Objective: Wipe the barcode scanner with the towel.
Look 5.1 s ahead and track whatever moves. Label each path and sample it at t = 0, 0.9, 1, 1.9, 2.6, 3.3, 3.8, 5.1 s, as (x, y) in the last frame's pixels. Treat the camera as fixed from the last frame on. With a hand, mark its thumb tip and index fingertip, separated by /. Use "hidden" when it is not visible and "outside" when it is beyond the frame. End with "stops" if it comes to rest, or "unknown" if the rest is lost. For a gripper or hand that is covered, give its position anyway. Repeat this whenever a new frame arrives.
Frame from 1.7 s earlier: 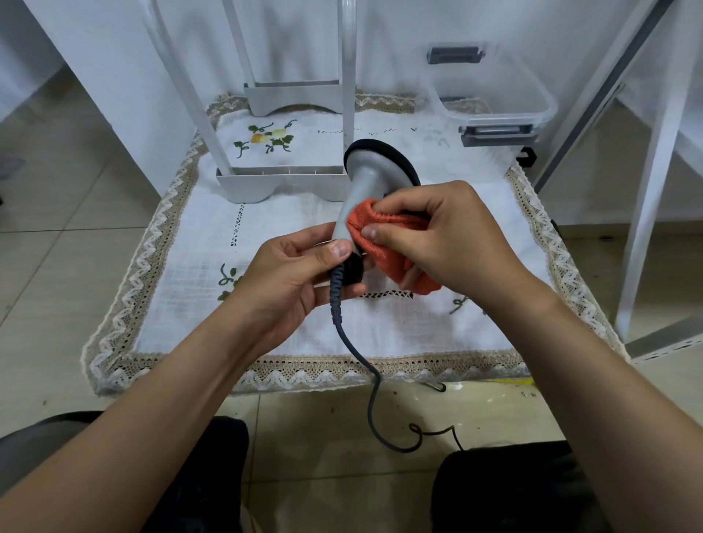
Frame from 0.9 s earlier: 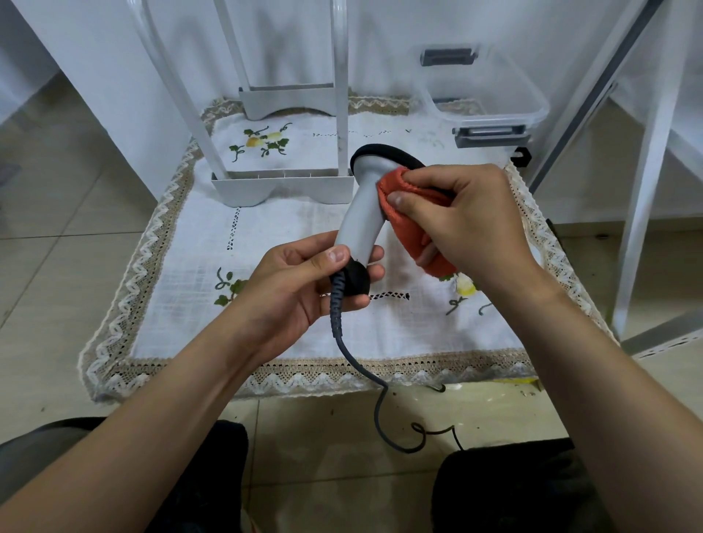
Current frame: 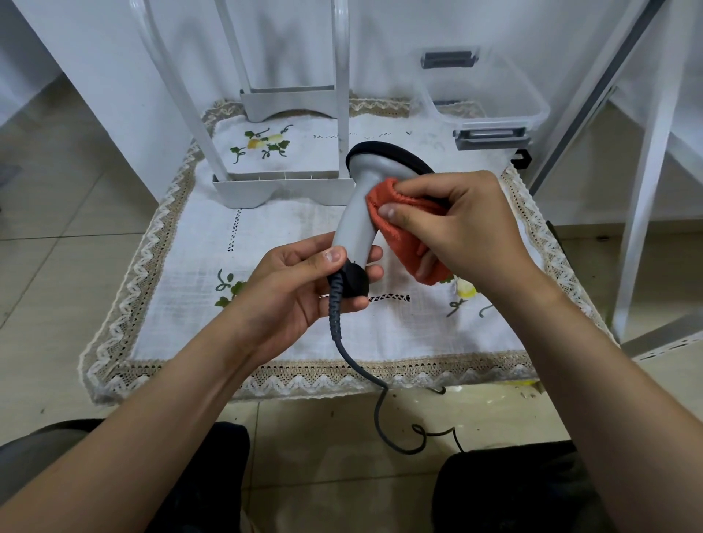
orange towel: (402, 233) (393, 246) (390, 251) (393, 253) (382, 263) (386, 253) (396, 177) (355, 247)
left hand: (344, 251)/(366, 241) (341, 246)/(363, 245) (339, 246)/(362, 245) (340, 244)/(362, 241) (336, 245)/(354, 246) (334, 242)/(357, 244) (350, 247)/(368, 242) (345, 255)/(357, 255)
right hand: (389, 204)/(388, 194) (371, 225)/(371, 212) (372, 226)/(372, 214) (374, 223)/(377, 214) (362, 246)/(361, 236) (367, 233)/(366, 225) (404, 181)/(394, 170) (359, 238)/(340, 233)

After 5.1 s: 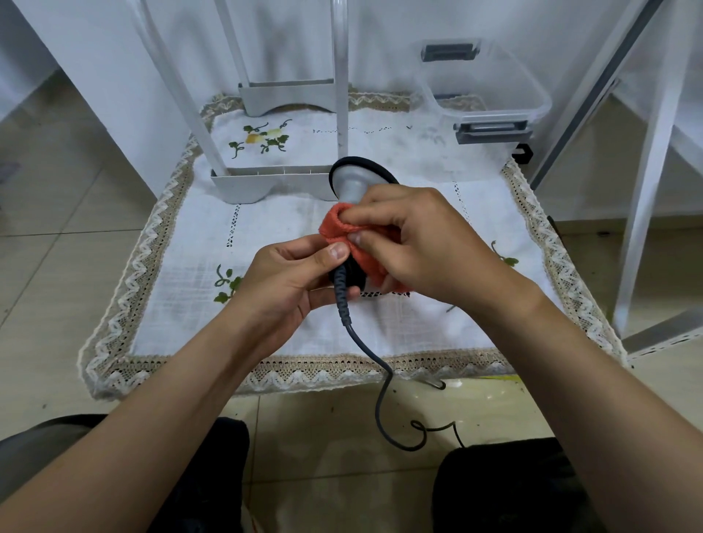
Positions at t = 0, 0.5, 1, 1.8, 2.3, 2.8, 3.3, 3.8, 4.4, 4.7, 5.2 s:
gray and black corded barcode scanner: (351, 194) (341, 189) (359, 180) (372, 189) (370, 191) (370, 193) (361, 188) (360, 185) (364, 179) (361, 180) (359, 174)
orange towel: (354, 242) (418, 214) (403, 202) (413, 206) (411, 214) (410, 217) (404, 216) (398, 223) (396, 230) (398, 222) (393, 229)
left hand: (344, 249)/(356, 250) (323, 243)/(352, 233) (334, 241)/(356, 236) (344, 243)/(361, 239) (342, 243)/(357, 238) (342, 243)/(327, 247) (335, 237)/(344, 238) (335, 236)/(351, 241) (335, 235)/(349, 242) (334, 236)/(347, 242) (332, 231)/(351, 237)
right hand: (358, 232)/(339, 227) (415, 184)/(403, 187) (404, 180)/(404, 165) (409, 179)/(403, 164) (406, 183)/(398, 169) (403, 185)/(396, 170) (399, 186)/(393, 172) (388, 202)/(382, 191) (388, 200)/(384, 185) (389, 199)/(384, 186) (383, 205)/(378, 191)

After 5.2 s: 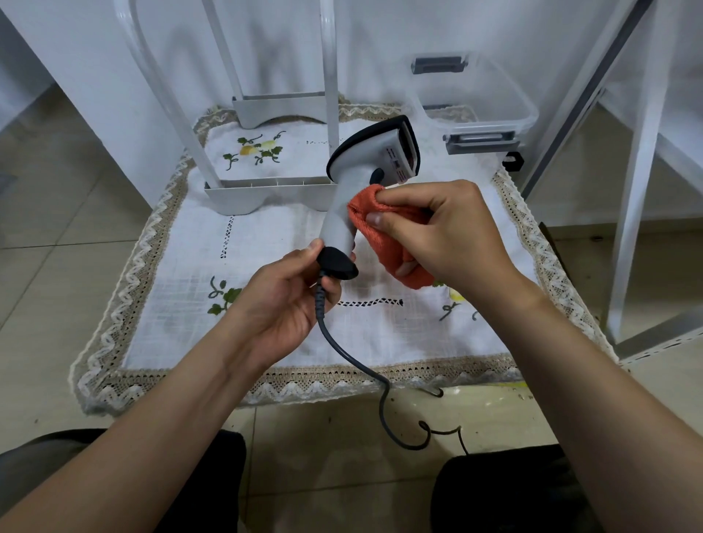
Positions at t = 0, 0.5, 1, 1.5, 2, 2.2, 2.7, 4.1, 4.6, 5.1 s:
gray and black corded barcode scanner: (350, 186) (353, 189) (353, 189) (352, 187) (350, 188) (353, 185) (366, 189) (356, 189) (362, 178) (357, 184)
orange towel: (384, 240) (380, 254) (380, 254) (377, 253) (375, 264) (375, 262) (400, 210) (387, 221) (381, 231) (388, 228)
left hand: (324, 242)/(344, 247) (324, 244)/(343, 244) (324, 244)/(341, 244) (325, 243)/(339, 250) (322, 244)/(336, 250) (322, 243)/(342, 249) (333, 252)/(371, 256) stops
right hand: (374, 216)/(368, 203) (365, 232)/(359, 219) (367, 231)/(363, 219) (362, 234)/(360, 219) (358, 240)/(354, 229) (361, 234)/(357, 221) (401, 183)/(399, 161) (390, 197)/(385, 183) (386, 207)/(376, 206) (387, 204)/(377, 196)

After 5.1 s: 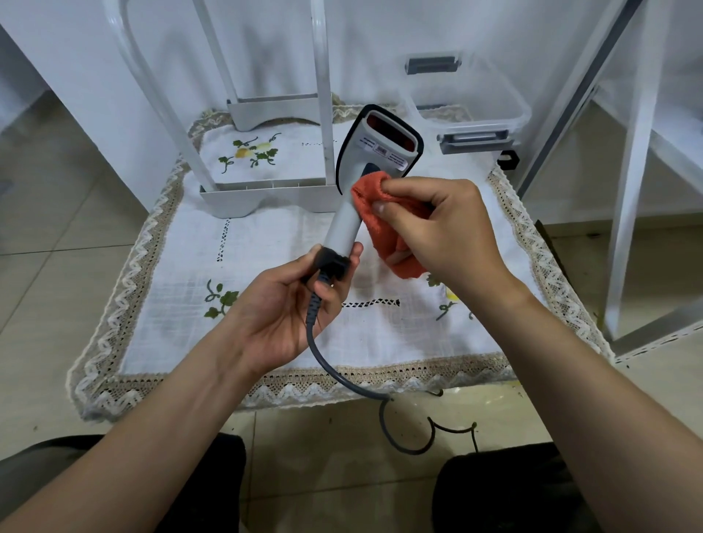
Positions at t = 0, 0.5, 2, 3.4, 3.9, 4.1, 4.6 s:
gray and black corded barcode scanner: (350, 186) (352, 177) (361, 190) (350, 187) (354, 190) (351, 192) (354, 214)
orange towel: (382, 229) (376, 232) (378, 247) (367, 251) (367, 260) (373, 263) (372, 214)
left hand: (328, 254)/(362, 256) (325, 250)/(358, 248) (326, 247)/(352, 255) (335, 253)/(342, 256) (333, 255)/(342, 257) (336, 258)/(341, 261) (355, 279)/(349, 278)
right hand: (382, 205)/(370, 197) (373, 212)/(363, 203) (387, 203)/(381, 206) (359, 233)/(353, 220) (355, 237)/(348, 226) (364, 224)/(356, 213) (383, 194)/(373, 198)

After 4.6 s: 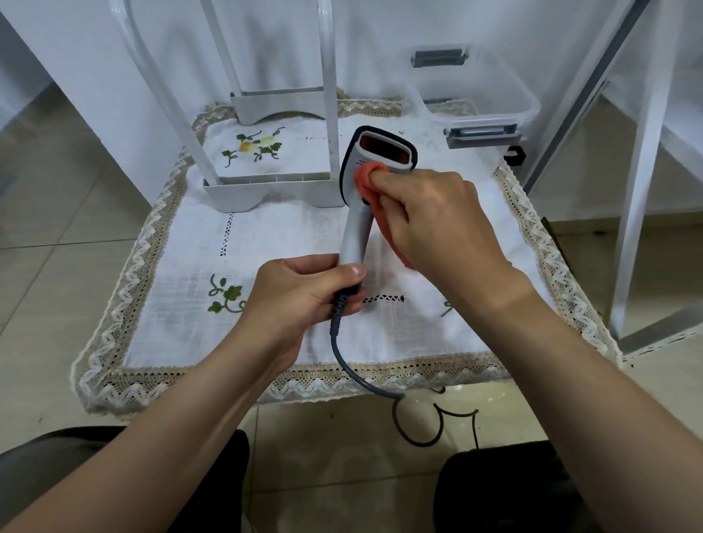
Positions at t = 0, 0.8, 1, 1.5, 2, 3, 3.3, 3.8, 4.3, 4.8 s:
gray and black corded barcode scanner: (359, 209) (355, 189) (357, 202) (370, 203) (362, 185) (365, 191) (364, 190) (352, 184) (359, 187) (357, 188)
orange towel: (378, 209) (348, 212) (372, 263) (390, 282) (412, 211) (406, 219) (404, 221) (395, 233) (392, 252) (389, 255)
left hand: (359, 274)/(354, 273) (354, 272)/(352, 278) (352, 274)/(351, 279) (351, 262)/(354, 261) (333, 243)/(358, 257) (332, 243)/(362, 259) (334, 244)/(364, 260) (331, 238)/(360, 255) stops
right hand: (389, 188)/(379, 192) (365, 221)/(355, 221) (362, 230)/(349, 240) (372, 240)/(344, 243) (402, 181)/(399, 161) (394, 193)/(386, 174) (391, 197)/(384, 178) (379, 207)/(375, 185) (375, 220)/(367, 204) (370, 226)/(365, 211)

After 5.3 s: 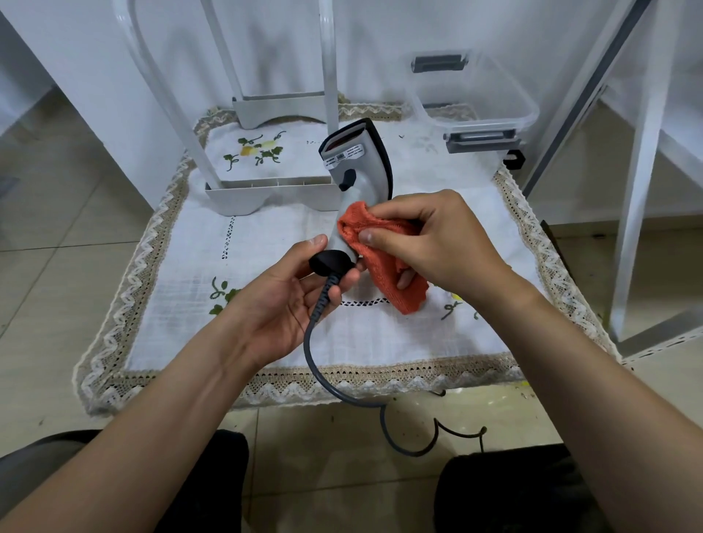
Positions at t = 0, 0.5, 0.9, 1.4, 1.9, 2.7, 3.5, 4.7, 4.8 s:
gray and black corded barcode scanner: (356, 191) (356, 196) (357, 195) (372, 194) (357, 191) (361, 193) (357, 192) stops
orange towel: (384, 260) (387, 267) (387, 273) (411, 221) (399, 245) (404, 240) (401, 249) (392, 269) (392, 268)
right hand: (365, 234)/(359, 219) (364, 243)/(357, 229) (365, 249)/(358, 235) (405, 193)/(400, 181) (390, 212)/(385, 197) (394, 208)/(389, 198) (383, 221)/(379, 209) (369, 242)/(367, 230) (368, 247)/(365, 236)

